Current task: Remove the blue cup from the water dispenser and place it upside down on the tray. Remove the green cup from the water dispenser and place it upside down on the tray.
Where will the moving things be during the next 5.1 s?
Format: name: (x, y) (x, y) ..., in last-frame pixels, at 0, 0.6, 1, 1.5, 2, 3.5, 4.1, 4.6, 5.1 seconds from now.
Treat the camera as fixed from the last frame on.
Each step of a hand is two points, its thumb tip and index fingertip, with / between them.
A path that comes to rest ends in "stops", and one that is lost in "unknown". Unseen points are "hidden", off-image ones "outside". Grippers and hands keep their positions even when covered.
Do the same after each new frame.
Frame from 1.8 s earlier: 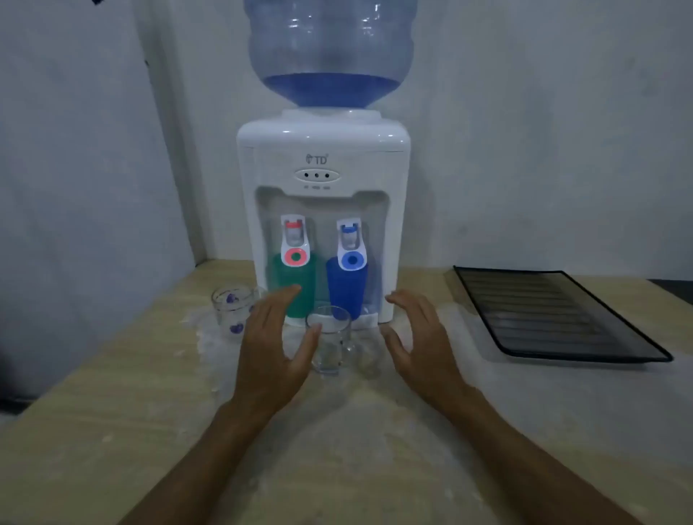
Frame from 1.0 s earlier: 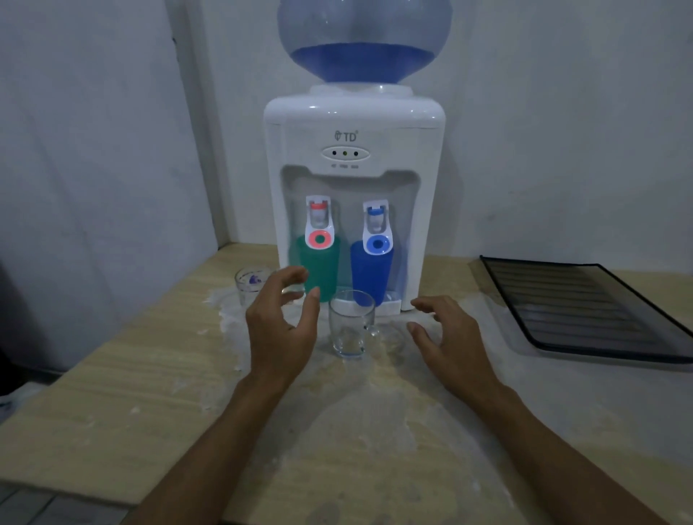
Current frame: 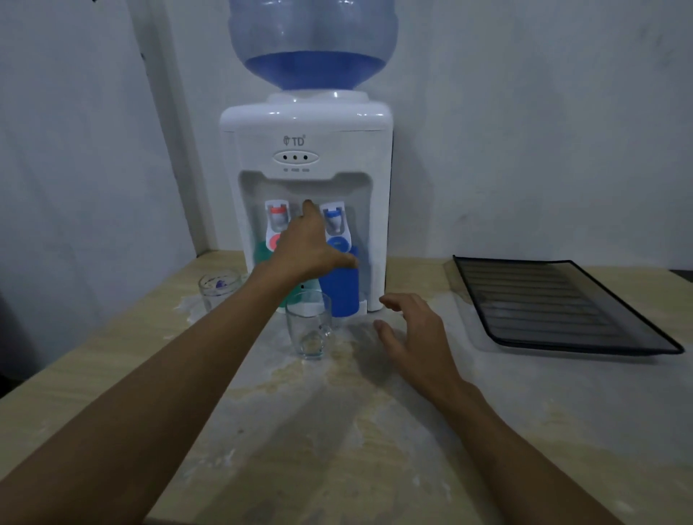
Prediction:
blue plastic cup: (340, 284) (384, 267) (441, 264) (528, 276) (558, 263) (535, 245) (522, 247) stops
green plastic cup: (266, 260) (266, 260) (266, 260) (266, 260) (266, 260) (266, 260) (266, 260) (266, 260) (292, 276)
left hand: (360, 263)/(326, 222) (400, 251)/(333, 198) (475, 254)/(415, 182) (478, 272)/(454, 260) (480, 286)/(462, 278) (472, 282)/(458, 278) (385, 262)/(381, 244) (291, 241)/(253, 224) (305, 261)/(264, 238)
right hand: (379, 321)/(383, 296) (416, 277)/(416, 265) (427, 279)/(458, 238) (513, 267)/(554, 254) (557, 252)/(575, 257) (517, 254)/(573, 226) (395, 280)/(406, 259) (361, 297)/(361, 275) (369, 295)/(375, 271)

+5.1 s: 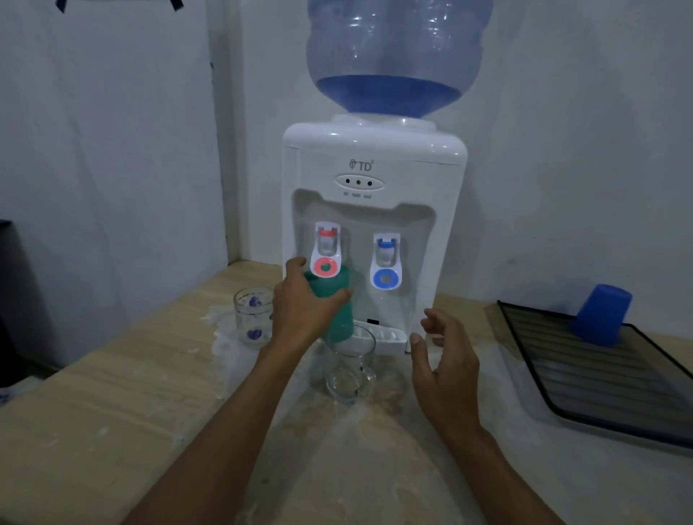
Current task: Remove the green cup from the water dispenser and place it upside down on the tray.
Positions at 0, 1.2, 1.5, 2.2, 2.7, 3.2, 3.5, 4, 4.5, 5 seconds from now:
green plastic cup: (332, 303) (378, 321) (395, 321) (560, 329) (584, 308) (542, 306) stops
left hand: (350, 290)/(309, 260) (371, 309)/(363, 311) (363, 294)/(365, 306) (388, 282)/(356, 268) (518, 450)/(509, 386) (514, 451)/(504, 394) (514, 449)/(504, 393) (514, 449)/(504, 395) (491, 409)/(487, 400) (367, 306)/(360, 299)
right hand: (417, 338)/(426, 313) (397, 324)/(428, 299) (410, 325)/(428, 310) (590, 326)/(587, 322) (592, 303)/(627, 280) (547, 302)/(550, 269) (527, 304)/(548, 274) (526, 300)/(561, 261) (481, 335)/(499, 302) (433, 373)/(435, 342)

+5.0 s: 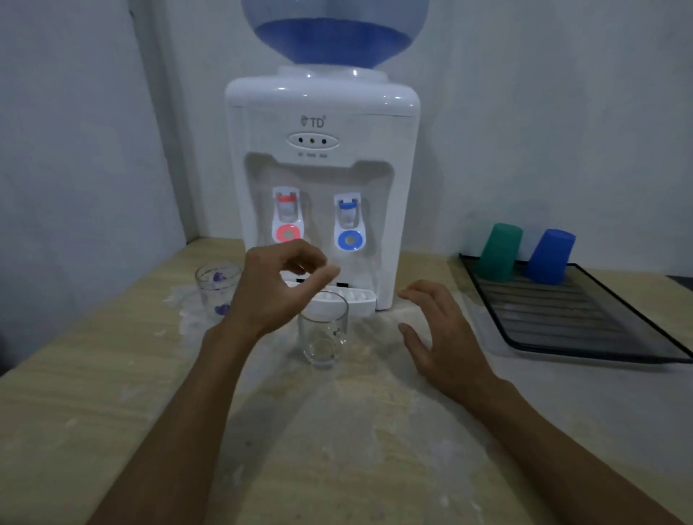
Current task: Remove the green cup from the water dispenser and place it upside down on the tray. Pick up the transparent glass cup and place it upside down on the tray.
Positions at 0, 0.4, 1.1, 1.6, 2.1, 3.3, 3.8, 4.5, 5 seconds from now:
plain clear glass mug: (323, 329) (323, 328) (394, 302) (441, 268) (563, 252) (580, 272) (567, 280) (560, 280) (566, 279)
left hand: (333, 268)/(326, 262) (331, 349)/(346, 293) (414, 313)/(383, 269) (419, 302)/(390, 262) (461, 312)/(449, 290) (481, 283)/(474, 287) stops
right hand: (403, 326)/(403, 296) (415, 318)/(415, 292) (405, 330)/(402, 290) (453, 291)/(447, 260) (564, 264)/(562, 252) (580, 286)/(586, 252) (570, 292)/(557, 262) (535, 277)/(571, 264) (543, 272)/(586, 242)

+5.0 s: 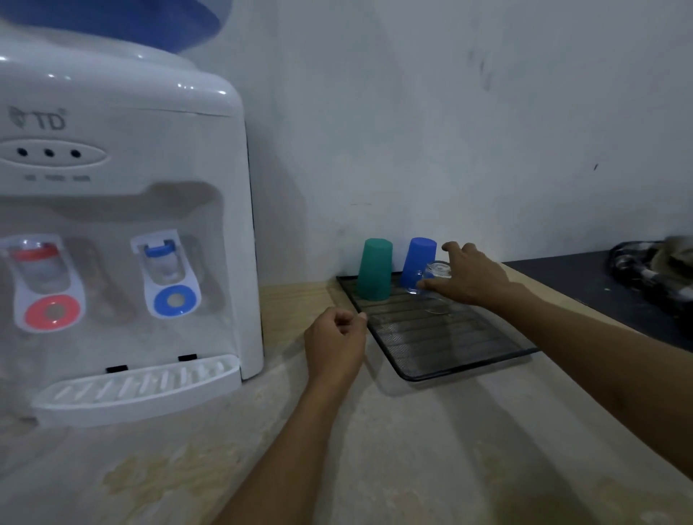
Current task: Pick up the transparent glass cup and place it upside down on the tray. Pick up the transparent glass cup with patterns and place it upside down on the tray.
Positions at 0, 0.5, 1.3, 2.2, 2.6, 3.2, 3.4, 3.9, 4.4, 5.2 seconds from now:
glass mug with purple heart patterns: outside outside outside outside outside (116, 442) (195, 383) (343, 298) (386, 288) (427, 287)
left hand: (359, 312)/(357, 319) (359, 350)/(337, 331) (261, 419)/(267, 399) outside outside (167, 448)/(93, 400) (237, 402)/(167, 344) (372, 301)/(335, 248) (391, 275)/(345, 254) (354, 341)/(335, 324)
right hand: (418, 284)/(446, 248) (365, 350)/(373, 317) (296, 422)/(292, 393) (106, 509)/(89, 476) outside/(120, 489) (195, 416)/(180, 400) (248, 360)/(199, 367) (374, 282)/(317, 284) (402, 277)/(365, 281) (421, 283)/(441, 263)

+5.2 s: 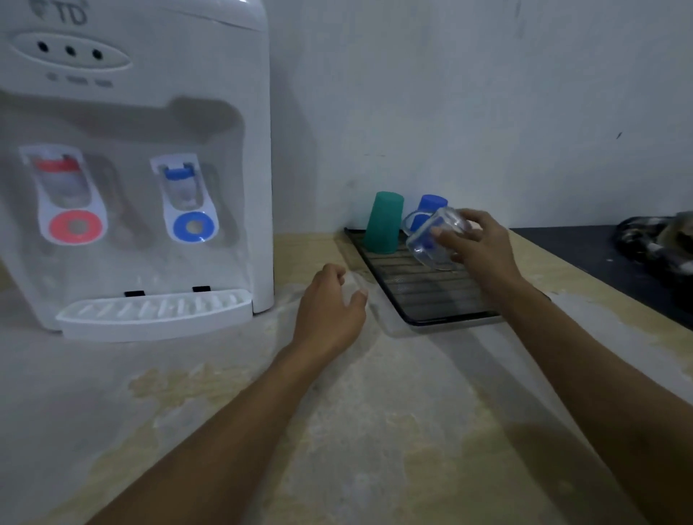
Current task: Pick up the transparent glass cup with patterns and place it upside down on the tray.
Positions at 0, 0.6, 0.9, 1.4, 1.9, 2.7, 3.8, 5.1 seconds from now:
blue plastic cup: (430, 213) (430, 213) (430, 213) (430, 213) (430, 213) (430, 213) (424, 228) (445, 209)
glass mug with purple heart patterns: (437, 238) (400, 250) (407, 250) stops
left hand: (362, 285)/(344, 269) (358, 286)/(345, 271) (359, 286)/(346, 272) (364, 287)/(347, 271) (365, 287)/(350, 273) (367, 287)/(353, 274) (363, 286)/(353, 276) (382, 312)/(360, 293)
right hand: (432, 234)/(453, 217) (383, 252)/(406, 225) (389, 253)/(414, 225) (437, 236)/(441, 218) (428, 237)/(444, 220) (391, 204)/(404, 187) (405, 185)/(423, 174) (426, 286)/(437, 257)

